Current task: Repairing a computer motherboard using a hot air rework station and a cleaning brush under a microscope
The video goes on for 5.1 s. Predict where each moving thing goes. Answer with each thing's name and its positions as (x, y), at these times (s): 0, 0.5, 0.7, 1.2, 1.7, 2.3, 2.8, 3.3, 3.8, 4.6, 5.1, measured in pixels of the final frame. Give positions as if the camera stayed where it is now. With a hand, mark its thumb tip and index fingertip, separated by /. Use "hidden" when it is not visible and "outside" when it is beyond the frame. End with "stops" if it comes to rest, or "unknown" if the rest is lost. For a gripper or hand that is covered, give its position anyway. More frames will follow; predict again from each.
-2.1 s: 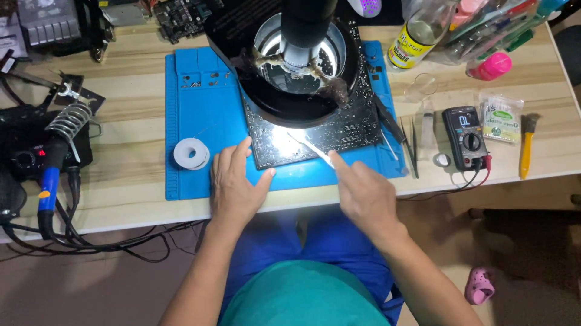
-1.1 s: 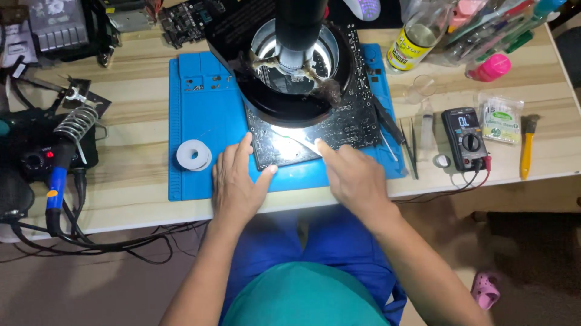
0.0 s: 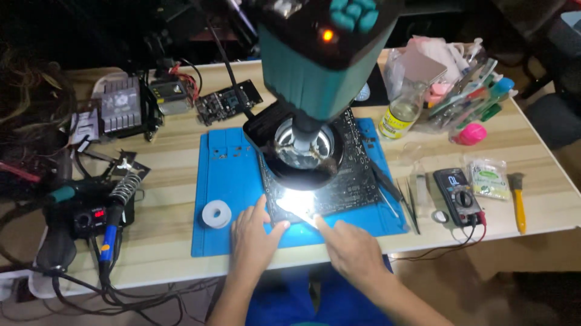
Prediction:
white toothbrush: (307, 218) (338, 197) (341, 195) (336, 200) (326, 208) (320, 231) (320, 230) (320, 206) (315, 204) (317, 208) (315, 223)
right hand: (333, 235)/(321, 213) (351, 212)/(343, 194) (354, 211)/(348, 190) (346, 215)/(343, 194) (342, 224)/(334, 203) (334, 248)/(327, 228) (336, 247)/(327, 227) (341, 232)/(331, 207) (334, 229)/(319, 203) (336, 236)/(323, 208) (335, 248)/(322, 221)

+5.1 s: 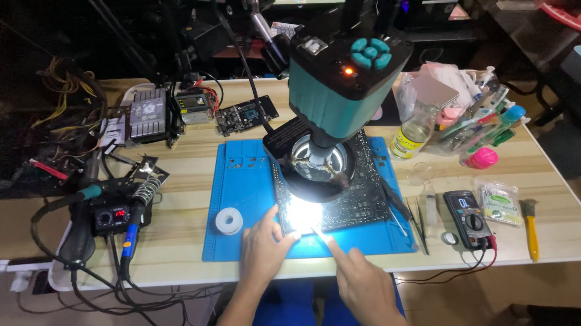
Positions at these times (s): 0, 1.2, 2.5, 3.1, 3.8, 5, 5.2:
white toothbrush: (322, 236) (323, 234) (323, 230) (319, 241) (345, 218) (327, 226) (315, 248)
right hand: (340, 263)/(329, 235) (339, 261)/(329, 233) (330, 259)/(323, 233) (337, 264)/(327, 241) (359, 246)/(346, 222) (344, 253)/(331, 233) (336, 276)/(325, 259)

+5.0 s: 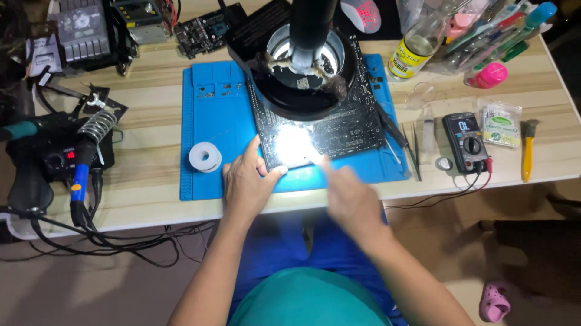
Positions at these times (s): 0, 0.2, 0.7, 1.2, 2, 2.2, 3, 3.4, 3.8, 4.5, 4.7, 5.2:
white toothbrush: (317, 158) (304, 181) (304, 148) (293, 150) (286, 132) (270, 90) (324, 149) (313, 143) (315, 122) (324, 156) (296, 164) (359, 152)
right hand: (335, 184)/(321, 164) (327, 208)/(314, 191) (323, 170)/(311, 160) (314, 172)/(300, 160) (309, 153)/(292, 137) (296, 111)/(281, 95) (345, 174)/(329, 157) (334, 168)/(317, 153) (337, 145)/(322, 129) (341, 181)/(329, 164) (321, 189)/(305, 171) (372, 180)/(365, 159)

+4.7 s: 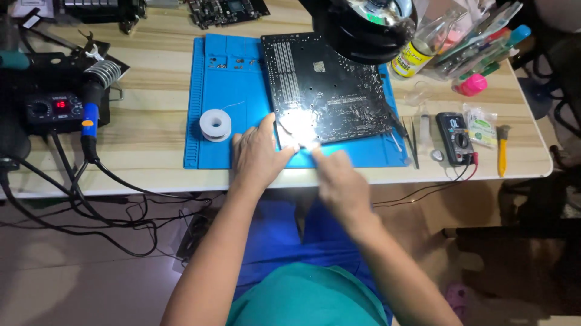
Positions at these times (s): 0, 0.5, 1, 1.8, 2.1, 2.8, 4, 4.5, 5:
white toothbrush: (308, 144) (369, 136) (339, 247) (334, 239) (369, 161) (371, 128) (312, 151) (322, 132) (318, 137)
left hand: (291, 149)/(272, 117) (290, 150)/(273, 117) (306, 162)/(285, 130) (285, 123)/(278, 94) (278, 84)/(254, 66) (271, 79)/(265, 60) (272, 78)/(267, 61) (271, 85)/(264, 65) (270, 84)/(264, 62)
right hand: (331, 170)/(316, 151) (379, 164)/(375, 143) (347, 254)/(344, 256) (344, 247)/(342, 245) (386, 182)/(380, 170) (379, 148)/(372, 136) (330, 169)/(321, 157) (340, 152)/(330, 135) (339, 156)/(325, 133)

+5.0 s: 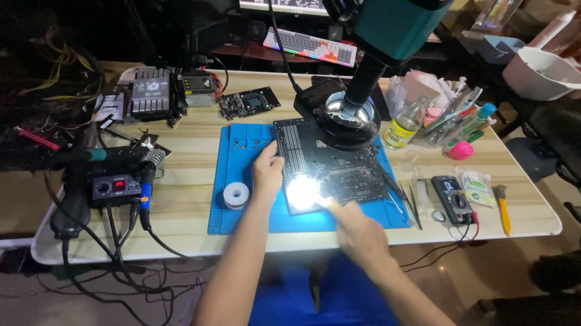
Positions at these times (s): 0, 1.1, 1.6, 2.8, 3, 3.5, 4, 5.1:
white toothbrush: (321, 201) (335, 208) (341, 205) (332, 188) (328, 201) (326, 200) (327, 197) (325, 194)
right hand: (340, 218)/(327, 197) (343, 216)/(341, 205) (348, 213)/(348, 203) (347, 211)/(340, 207) (347, 226)/(334, 213) (342, 228)/(330, 214) (342, 224)/(331, 207) (339, 222)/(329, 203)

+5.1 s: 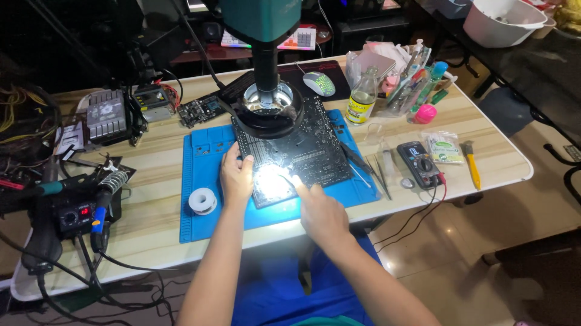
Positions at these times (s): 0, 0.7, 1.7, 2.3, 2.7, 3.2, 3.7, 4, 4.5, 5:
white toothbrush: (291, 179) (289, 182) (291, 167) (293, 166) (292, 167) (291, 168) (290, 169) (290, 171) (293, 182) (285, 204)
right hand: (310, 203)/(298, 187) (307, 206)/(297, 194) (307, 189)/(301, 181) (311, 186)/(303, 174) (309, 186)/(303, 176) (309, 187)/(302, 177) (307, 186)/(304, 183) (306, 189)/(304, 189) (311, 196)/(301, 187) (304, 215)/(294, 206)

